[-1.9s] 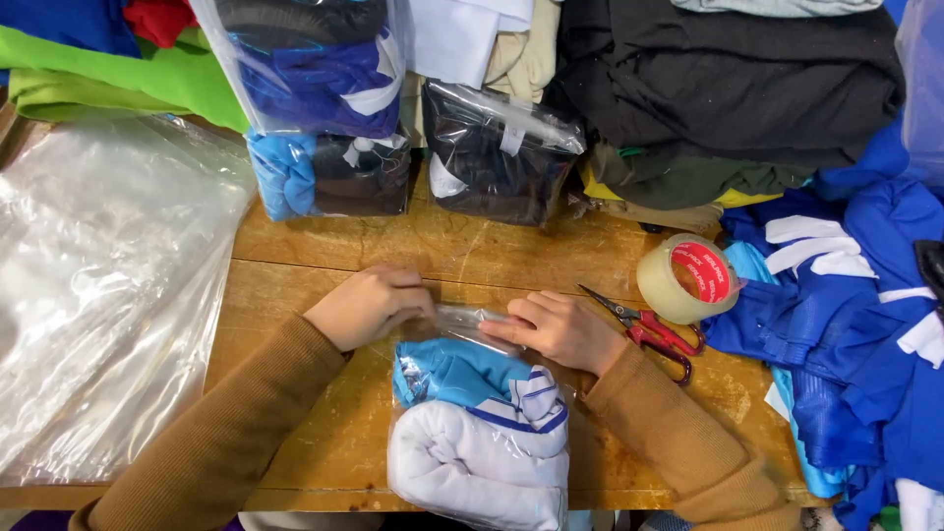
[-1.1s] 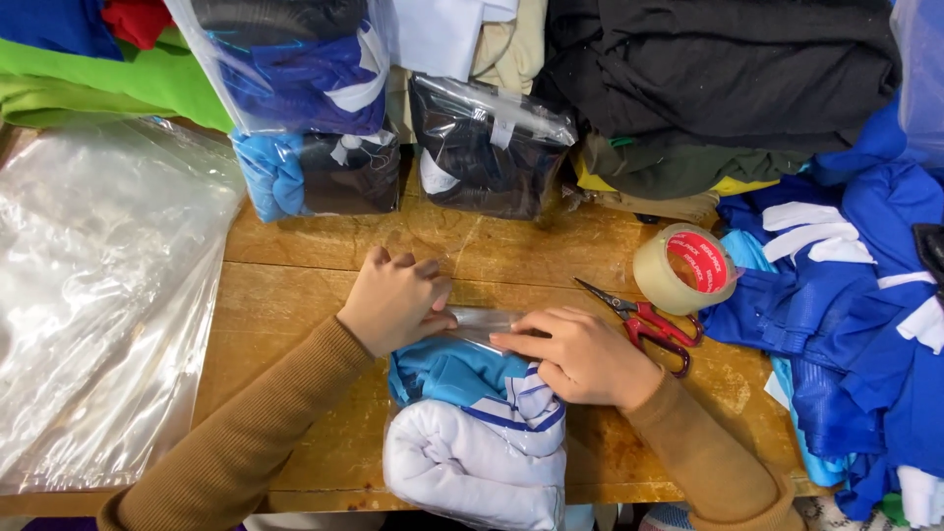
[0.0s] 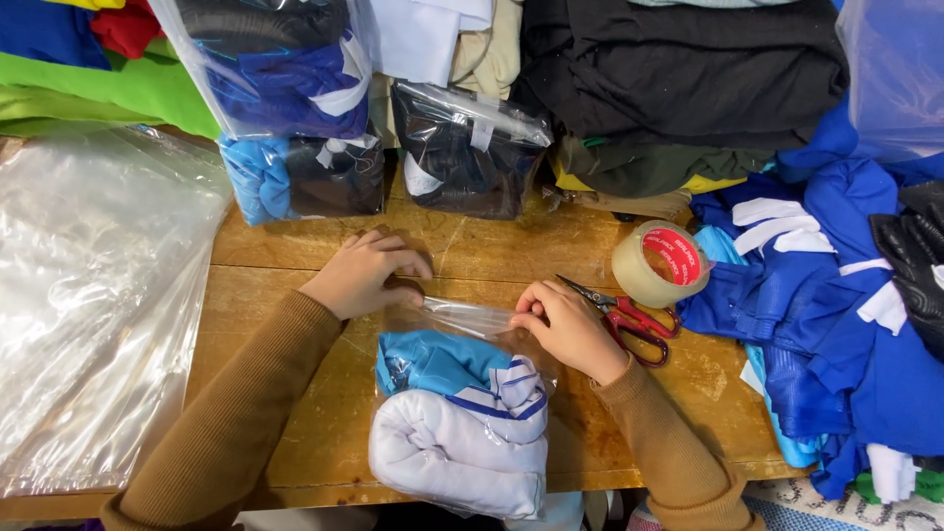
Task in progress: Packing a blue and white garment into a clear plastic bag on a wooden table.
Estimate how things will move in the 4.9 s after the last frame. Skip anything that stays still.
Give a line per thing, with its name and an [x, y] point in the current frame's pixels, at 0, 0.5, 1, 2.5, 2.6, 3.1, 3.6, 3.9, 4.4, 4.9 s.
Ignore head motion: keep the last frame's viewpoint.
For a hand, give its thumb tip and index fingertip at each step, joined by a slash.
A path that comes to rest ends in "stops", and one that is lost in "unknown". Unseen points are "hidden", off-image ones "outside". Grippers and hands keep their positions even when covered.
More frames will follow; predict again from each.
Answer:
clear plastic bag with blue and white garment: [462, 409] [460, 400] [462, 397] [465, 392] [465, 391] [463, 389] [462, 387] [462, 392] [469, 395] [469, 390]
left hand: [427, 302]/[423, 277] [445, 314]/[438, 311] [433, 310]/[440, 296] [420, 293]/[420, 290] [419, 292]/[424, 292] [395, 303]/[410, 303] [443, 298]/[421, 291] [441, 305]/[435, 274] [396, 313]/[411, 310] [386, 324]/[410, 324]
right hand: [515, 323]/[523, 314] [479, 303]/[495, 271] [483, 298]/[490, 292] [507, 302]/[501, 302] [507, 303]/[504, 308] [540, 316]/[503, 305] [499, 297]/[509, 283] [500, 314]/[507, 296] [506, 317]/[501, 320] [537, 321]/[504, 323]

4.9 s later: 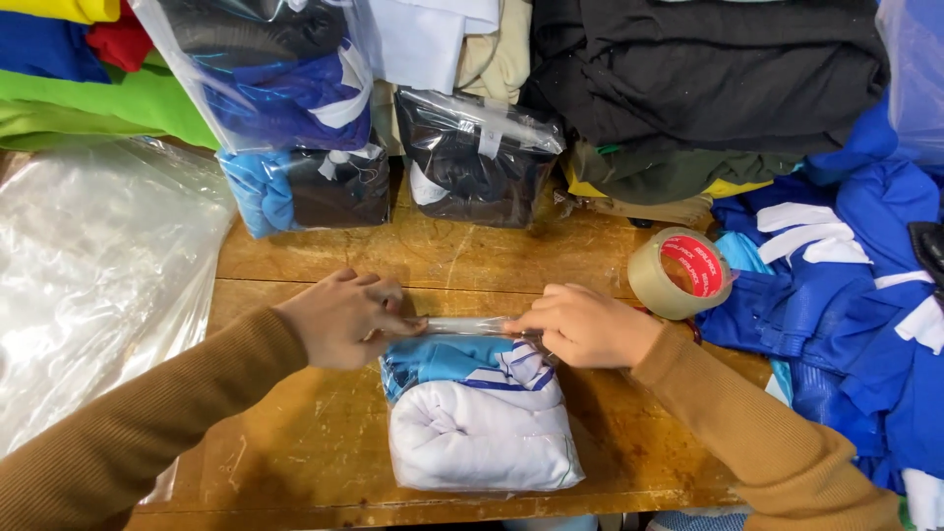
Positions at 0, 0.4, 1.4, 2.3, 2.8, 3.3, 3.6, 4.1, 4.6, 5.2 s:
clear plastic bag with blue and white garment: [478, 404] [479, 400] [480, 415] [481, 432] [479, 444] [479, 434] [480, 436] [480, 437] [489, 425] [489, 400]
left hand: [392, 337]/[417, 334] [432, 333]/[417, 305] [431, 334]/[422, 348] [426, 394]/[430, 384] [424, 418]/[425, 412] [511, 489]/[497, 391] [508, 481]/[501, 392] [511, 479]/[500, 396] [506, 457]/[502, 378] [509, 419]/[490, 378]
right hand: [548, 332]/[514, 334] [513, 330]/[518, 325] [548, 336]/[530, 340] [569, 381]/[536, 367] [503, 401]/[496, 380] [514, 399]/[497, 384] [516, 412]/[497, 388] [513, 416]/[494, 389] [515, 389]/[509, 367] [520, 336]/[518, 332]

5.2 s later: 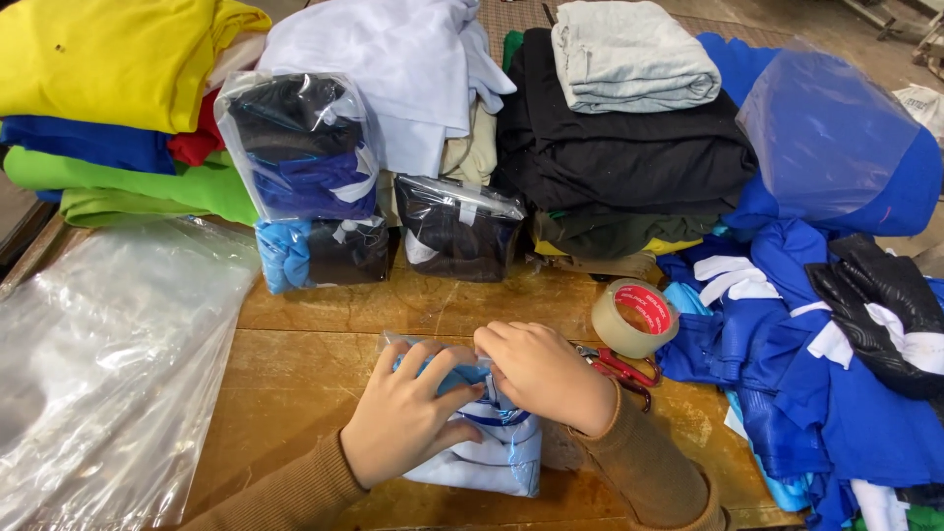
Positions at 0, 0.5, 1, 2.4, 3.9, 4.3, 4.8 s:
clear plastic bag with blue and white garment: [470, 420] [460, 392] [458, 358] [462, 358] [460, 352] stops
left hand: [488, 435]/[469, 397] [491, 426]/[469, 345] [475, 384]/[464, 326] [449, 315]/[442, 307] [448, 300]/[437, 273] [426, 276]/[426, 275] [452, 271]/[452, 273]
right hand: [497, 365]/[495, 362] [487, 342]/[496, 358] [487, 336]/[478, 340] [496, 307]/[494, 309] [516, 291]/[499, 278] [527, 297]/[521, 250] [526, 281]/[539, 256]

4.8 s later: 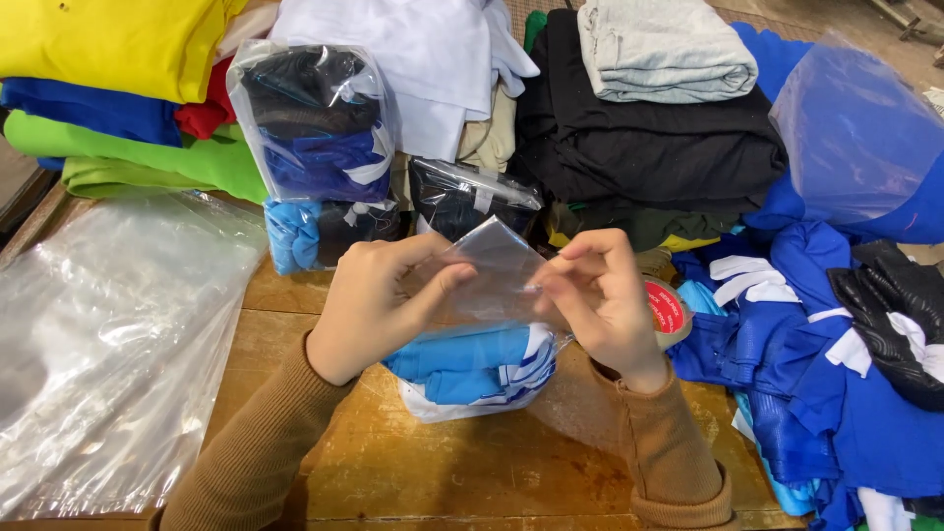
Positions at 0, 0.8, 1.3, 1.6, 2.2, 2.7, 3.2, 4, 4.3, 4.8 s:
clear plastic bag with blue and white garment: [475, 347] [510, 410] [468, 424] stops
left hand: [473, 269]/[472, 271] [496, 373]/[488, 342] [457, 306]/[453, 296] [443, 341]/[438, 292] [430, 342]/[431, 292] [431, 344]/[433, 298] [431, 342]/[427, 311] [431, 332]/[423, 322] [432, 327]/[418, 317] [431, 325]/[414, 320]
right hand: [548, 282]/[562, 256] [570, 348]/[553, 355] [504, 303]/[502, 298] [496, 346]/[501, 294] [501, 336]/[503, 327] [502, 333]/[511, 334] [504, 332]/[512, 334] [504, 330]/[512, 332] [496, 337]/[497, 321] [498, 331]/[499, 330]

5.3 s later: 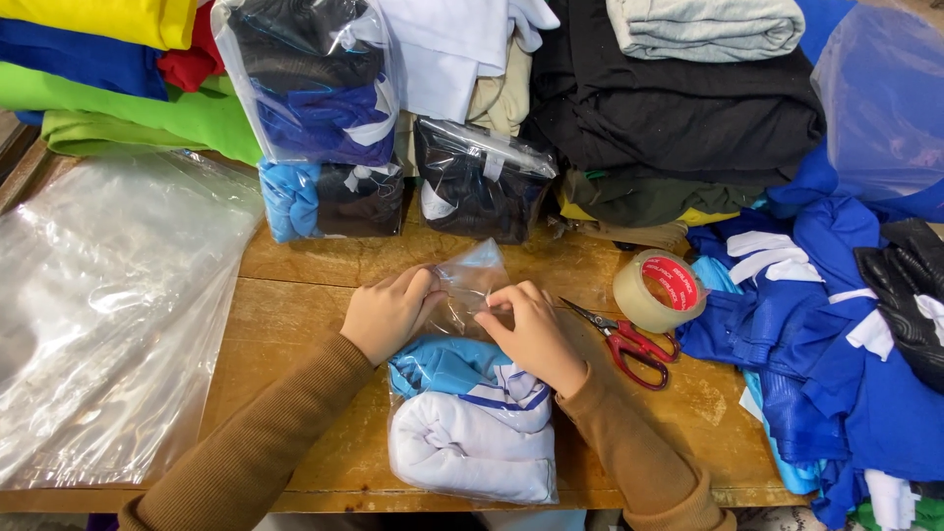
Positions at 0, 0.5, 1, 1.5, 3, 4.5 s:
left hand: [438, 290]/[424, 290] [461, 302]/[450, 287] [479, 314]/[460, 285] [477, 315]/[508, 296] [467, 301]/[497, 235] [480, 304]/[470, 299]
right hand: [479, 319]/[492, 306] [494, 306]/[511, 277] [500, 302]/[512, 278] [521, 316]/[518, 271] [485, 279]/[491, 273] [483, 282]/[484, 297]

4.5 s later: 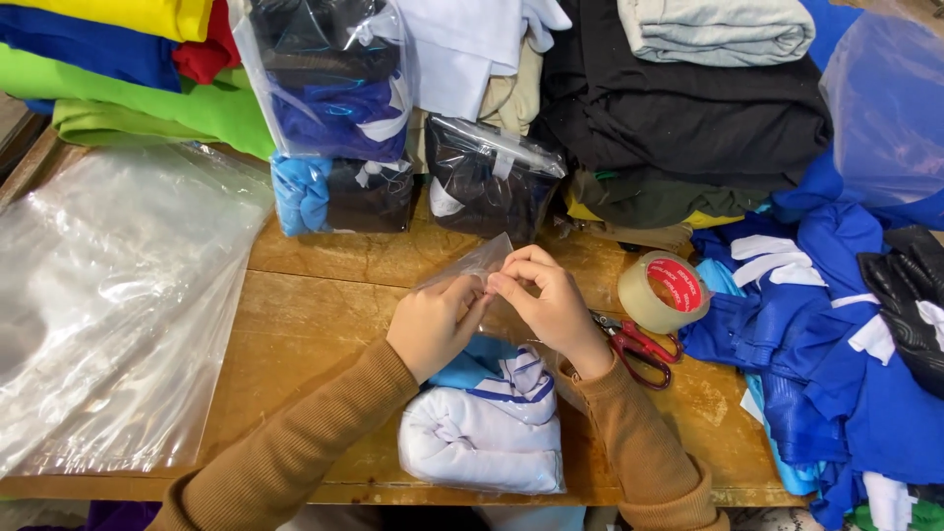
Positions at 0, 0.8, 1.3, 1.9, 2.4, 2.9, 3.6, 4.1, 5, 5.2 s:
clear plastic bag with blue and white garment: [479, 394] [480, 395] [481, 390] [482, 390] [482, 392] [481, 392] [476, 373] [493, 302] [493, 283] [499, 269]
roll of clear tape with red core: [664, 292] [664, 292] [664, 292] [657, 288] [629, 278] [623, 276] [644, 278] [644, 278] [644, 278] hidden
left hand: [487, 300]/[477, 296] [478, 298]/[467, 312] [478, 304]/[460, 322] [479, 305]/[457, 324] [480, 304]/[458, 325] [478, 307]/[468, 315] [437, 257]/[417, 251] [477, 242]/[443, 240] [536, 225]/[576, 181] [510, 183]/[520, 209]
right hand: [491, 279]/[492, 294] [499, 261]/[503, 268] [704, 234]/[699, 234] [657, 278]/[650, 285] [634, 288]/[623, 294] [639, 279]/[638, 275] [556, 250]/[549, 249] [663, 174]/[642, 175] [564, 219]/[586, 171] [610, 181]/[599, 179]

